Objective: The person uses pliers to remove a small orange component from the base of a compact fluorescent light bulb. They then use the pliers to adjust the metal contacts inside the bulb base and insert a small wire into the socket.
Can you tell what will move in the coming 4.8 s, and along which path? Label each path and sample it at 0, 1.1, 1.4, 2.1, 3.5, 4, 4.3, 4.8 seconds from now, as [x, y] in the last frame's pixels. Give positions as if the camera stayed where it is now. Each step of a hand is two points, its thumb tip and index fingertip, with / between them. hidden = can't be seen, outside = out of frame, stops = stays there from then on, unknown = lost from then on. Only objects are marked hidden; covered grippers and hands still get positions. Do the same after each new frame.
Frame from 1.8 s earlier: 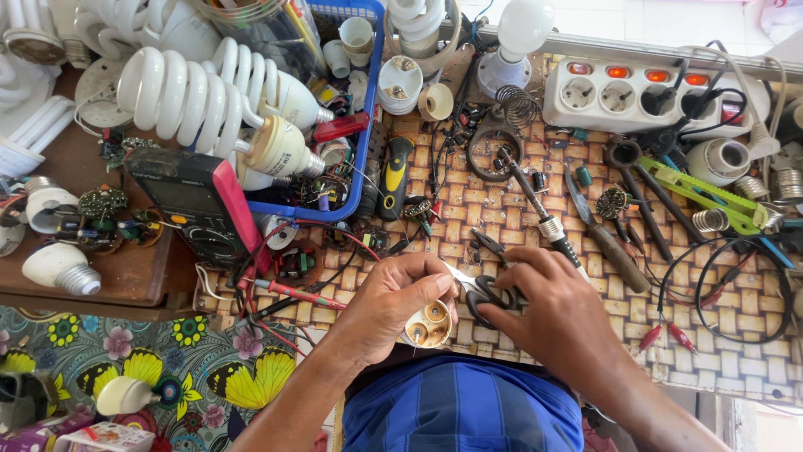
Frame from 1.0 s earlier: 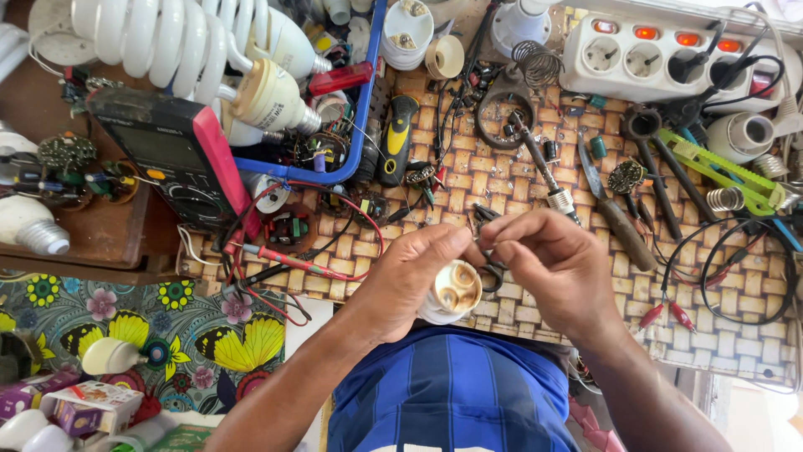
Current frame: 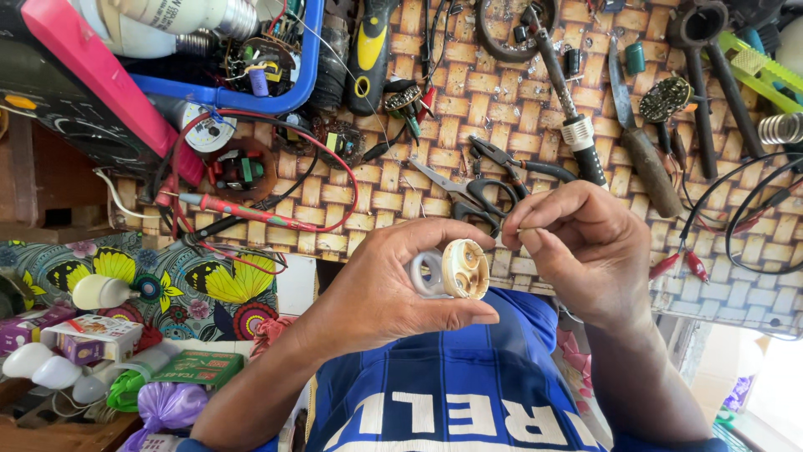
short thin wire: [517, 232] [516, 236] [517, 236] [517, 232] [508, 237] [505, 245] [502, 247] [515, 256]
left hand: [493, 318]/[493, 251] [508, 323]/[505, 253] [507, 326]/[504, 256] [508, 326]/[506, 257] [506, 324]/[500, 254] [506, 322]/[504, 252] [502, 319]/[489, 261] [498, 333]/[506, 260]
right hand: [523, 232]/[533, 229] [528, 237]/[531, 229] [528, 238]/[531, 230] [530, 234]/[530, 226] [518, 238]/[515, 234] [512, 244]/[511, 223] [510, 252]/[516, 250] [522, 265]/[527, 256]

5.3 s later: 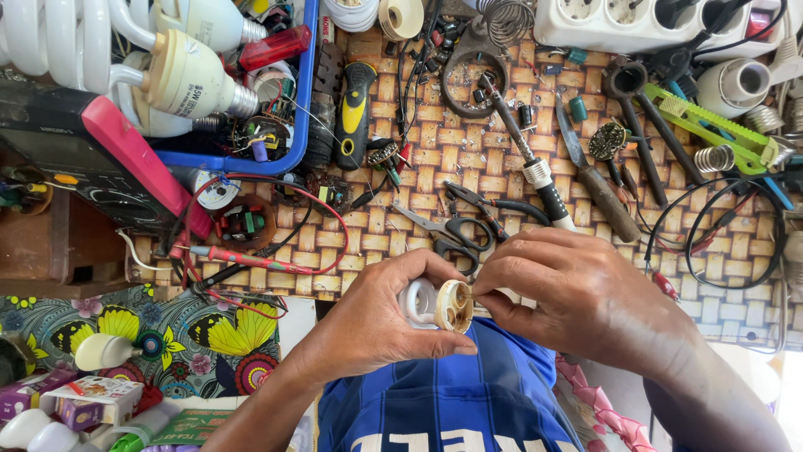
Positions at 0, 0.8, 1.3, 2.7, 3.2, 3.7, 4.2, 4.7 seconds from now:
small compact fluorescent bulb with open cream base: [442, 305] [443, 303] [418, 252] [432, 206] [436, 199] [455, 190] [483, 161] [489, 155]
soldering iron: [537, 173] [537, 173] [537, 173] [543, 175] [518, 178] stops
left hand: [474, 349]/[460, 293] [476, 348]/[464, 294] [441, 284]/[433, 228] [463, 227]/[448, 181] [468, 218]/[448, 175] [490, 213]/[470, 167] [524, 188]/[500, 139] [530, 175]/[509, 136]
right hand: [471, 293]/[482, 289] [472, 306]/[467, 295] [503, 253]/[513, 228] [523, 228]/[533, 223] [520, 222]/[540, 200] [565, 192]/[569, 189] [547, 85]/[555, 83] [547, 93]/[552, 85]

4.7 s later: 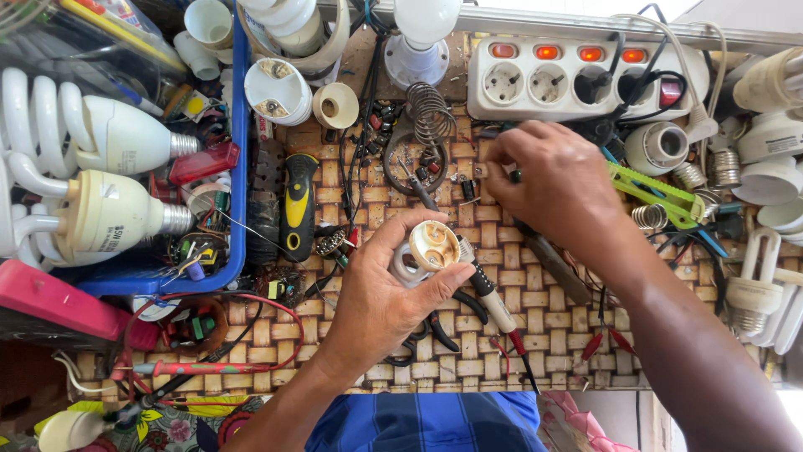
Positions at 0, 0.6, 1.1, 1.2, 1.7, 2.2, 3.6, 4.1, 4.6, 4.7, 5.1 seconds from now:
small compact fluorescent bulb with open cream base: [429, 250] [435, 268] [457, 295] [462, 304] [468, 331] [462, 350] [434, 364] [431, 370] [433, 378] stops
short thin wire: hidden [550, 237] [540, 278] [537, 285] [521, 307] [487, 322] [473, 352] [482, 344] [482, 352] stops
left hand: [469, 271]/[448, 227] [476, 291]/[456, 244] [501, 322]/[478, 266] [508, 336]/[478, 269] [517, 371]/[484, 293] [515, 395]/[477, 315] [465, 373]/[438, 315] [477, 379]/[424, 340] [476, 382]/[421, 347] [474, 380]/[420, 349] [462, 378]/[416, 347]
right hand: [486, 169]/[490, 160] [557, 245]/[537, 233] [549, 277]/[535, 279] [545, 282]/[528, 286] [529, 304]/[516, 307] [499, 330]/[496, 311] [490, 365]/[491, 360] [496, 351]/[499, 346] [493, 352]/[507, 345] [494, 355]/[511, 348] [499, 359]/[522, 356]

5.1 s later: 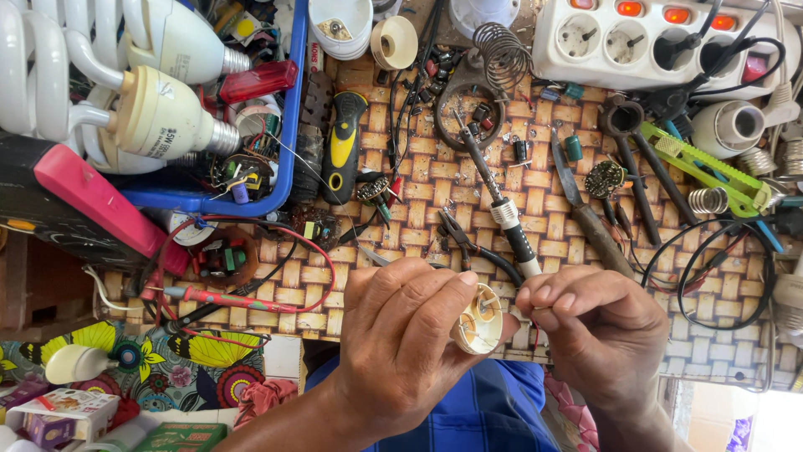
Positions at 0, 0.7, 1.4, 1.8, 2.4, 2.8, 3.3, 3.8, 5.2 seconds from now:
short thin wire: [524, 310] [517, 311] [520, 311] [525, 309] [522, 308] [522, 307] [519, 306] [506, 305] [501, 304]
left hand: [513, 323]/[470, 285] [506, 316]/[466, 279] [511, 321]/[469, 281] [515, 319]/[467, 284] [516, 322]/[467, 282] [516, 319]/[466, 280] [517, 321]/[466, 284] [523, 340]/[477, 283] [515, 337]/[497, 284]
right hand: [541, 317]/[567, 315] [532, 319]/[554, 316] [537, 320]/[563, 321] [545, 318]/[570, 320] [539, 314]/[566, 318] [537, 315]/[562, 315] [531, 312]/[556, 312] [523, 308]/[543, 301] [504, 336]/[508, 317]

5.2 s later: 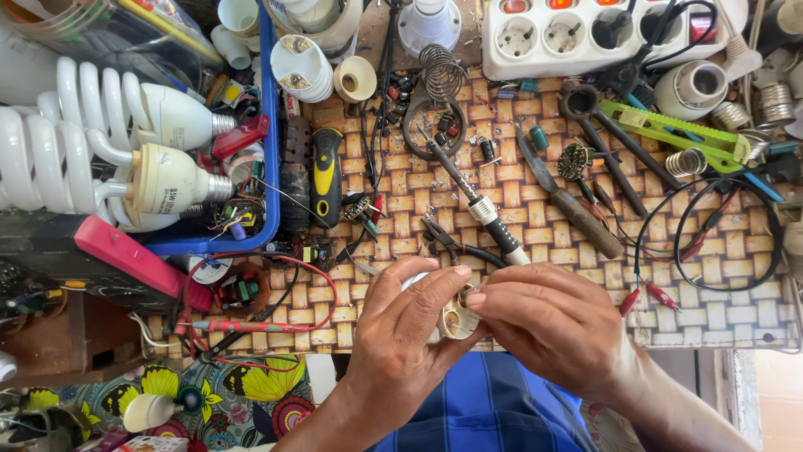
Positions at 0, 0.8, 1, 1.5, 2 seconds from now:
small compact fluorescent bulb with open cream base: [457, 314] [414, 320] [359, 306] [354, 298] [365, 283]
left hand: [490, 319]/[459, 272] [446, 340]/[423, 292] [395, 322]/[353, 273] [384, 297]/[347, 266] [387, 287]/[355, 256]
right hand: [476, 319]/[475, 301] [461, 327]/[463, 316] [493, 268]/[488, 260] [370, 223]/[348, 203] [370, 203]/[351, 199]

